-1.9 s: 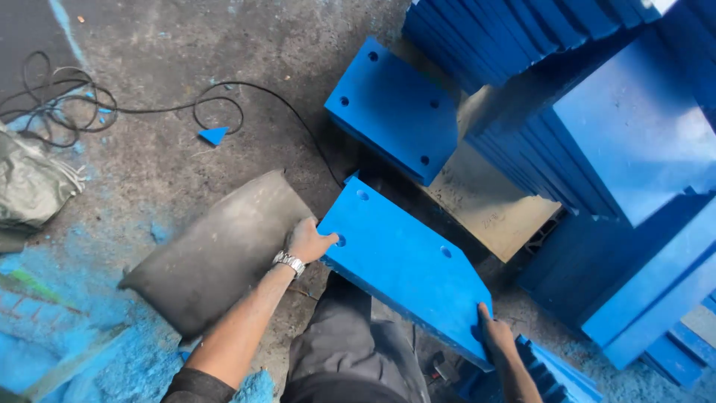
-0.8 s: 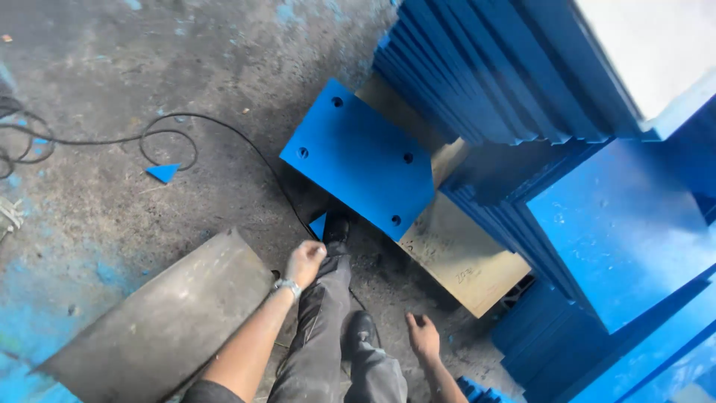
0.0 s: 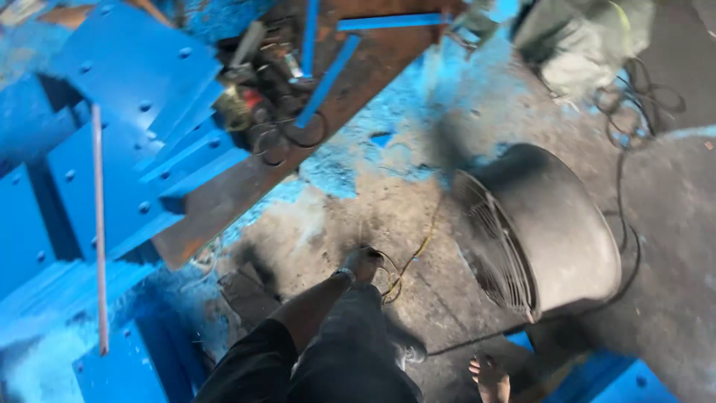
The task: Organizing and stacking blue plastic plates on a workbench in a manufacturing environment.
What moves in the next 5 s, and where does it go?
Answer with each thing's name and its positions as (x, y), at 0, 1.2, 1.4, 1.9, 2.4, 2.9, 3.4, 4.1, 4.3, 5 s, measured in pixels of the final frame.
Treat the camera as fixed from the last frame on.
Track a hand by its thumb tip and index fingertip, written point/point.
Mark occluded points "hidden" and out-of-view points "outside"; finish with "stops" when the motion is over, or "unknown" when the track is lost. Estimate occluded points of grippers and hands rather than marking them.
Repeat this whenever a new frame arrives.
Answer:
rectangular blue plastic plate with four holes: (134, 69) (108, 18) (109, 32) (155, 86) (184, 93) (247, 91) outside outside outside outside
left hand: (372, 248)/(376, 251) (173, 118)/(152, 101) (127, 141)/(113, 122) (86, 152)/(111, 177) (86, 157)/(112, 178) (107, 101)/(131, 118) outside outside outside outside
right hand: (474, 350)/(469, 353) (213, 62)/(199, 35) (202, 96)/(198, 78) (191, 6)/outside outside/(265, 22) (378, 46)/(372, 56) outside outside outside outside

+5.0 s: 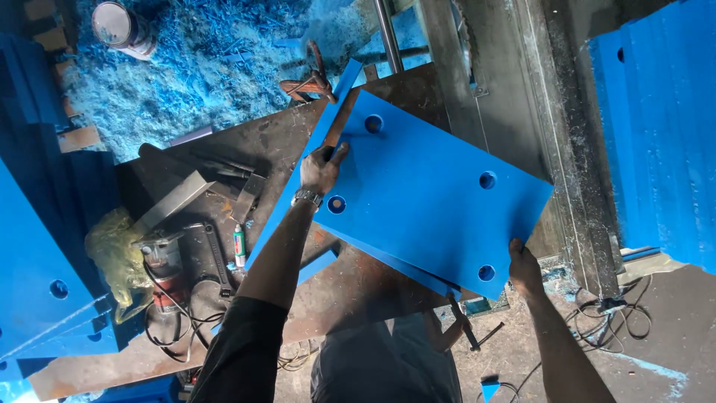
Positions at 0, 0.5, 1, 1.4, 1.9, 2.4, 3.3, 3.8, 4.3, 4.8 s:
rectangular blue plastic plate with four holes: (425, 193) (430, 190) (430, 189) (434, 188) (432, 176) (407, 162) (411, 162) (415, 161) (432, 160) (443, 160)
left hand: (347, 145)/(337, 161) (358, 160)/(334, 147) (357, 190)/(336, 152) (346, 186)/(334, 144) (332, 184)/(318, 166) (320, 176)/(298, 160) (318, 171)/(299, 159) (318, 168)/(302, 155) (330, 168)/(304, 153) (330, 161)/(307, 151)
right hand: (510, 238)/(505, 256) (508, 238)/(514, 262) (511, 235)/(520, 257) (514, 234)/(525, 254) (500, 241)/(524, 240) (473, 245)/(493, 231) (473, 235)/(497, 226) (470, 239)/(499, 237) (487, 241)/(506, 238) (505, 252)/(511, 242)

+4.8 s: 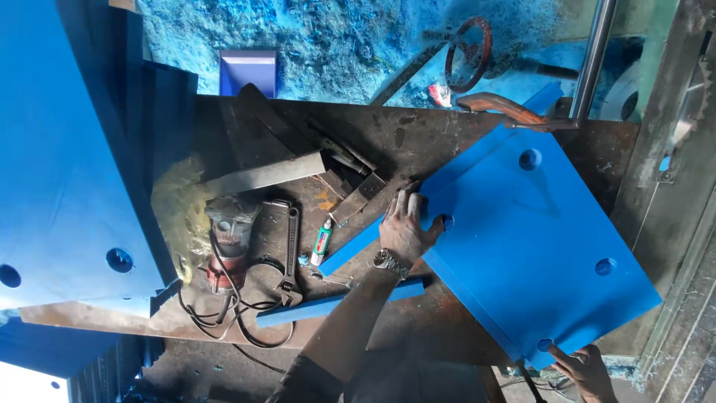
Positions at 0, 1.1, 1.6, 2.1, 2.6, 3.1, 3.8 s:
rectangular blue plastic plate with four holes: (537, 241) (532, 232) (528, 234) (620, 186) stops
left hand: (443, 221)/(418, 196) (422, 242)/(434, 227) (417, 242)/(431, 230) (556, 345)/(560, 331) outside outside outside
right hand: (556, 360)/(565, 351) (555, 355)/(562, 351) (558, 358)/(568, 353) (559, 381)/(565, 369) outside outside outside

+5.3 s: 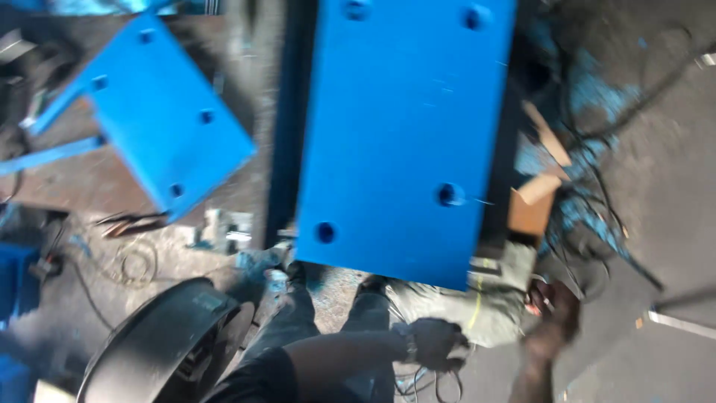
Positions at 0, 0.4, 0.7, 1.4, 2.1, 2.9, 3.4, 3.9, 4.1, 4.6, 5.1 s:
rectangular blue plastic plate with four holes: (166, 114) (166, 114) (166, 114) (166, 114) (181, 73) (163, 65) (160, 64) (156, 63) (157, 64) (168, 68) (153, 66)
left hand: (456, 363)/(464, 344) (230, 344)/(244, 328) (56, 240)/(64, 231) (92, 115)/(94, 112) (118, 104)/(116, 68) (77, 90)/(91, 65) (86, 93)/(93, 67) (91, 96)/(91, 57) (93, 99)/(94, 58) (104, 101)/(94, 55) (94, 90)/(86, 57)
right hand: (563, 294)/(551, 287) (324, 294)/(328, 280) (165, 216)/(178, 209) (149, 130)/(179, 139) (154, 159)/(191, 165) (149, 162)/(162, 147) (154, 150)/(158, 133) (133, 140)/(152, 124) (135, 140)/(153, 126) (142, 144)/(164, 139) (125, 136)/(146, 122)

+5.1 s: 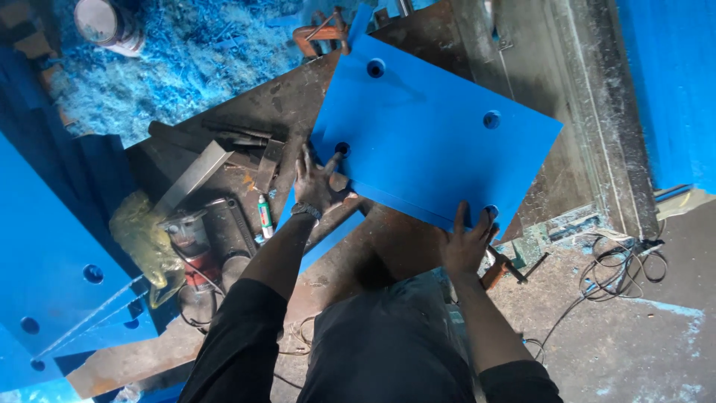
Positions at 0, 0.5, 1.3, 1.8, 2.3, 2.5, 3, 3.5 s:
left hand: (345, 182)/(341, 152) (345, 193)/(335, 164) (354, 198)/(339, 158) (351, 190)/(337, 155) (354, 191)/(338, 151) (355, 190)/(336, 153) (343, 186)/(332, 156) (344, 173)/(337, 159)

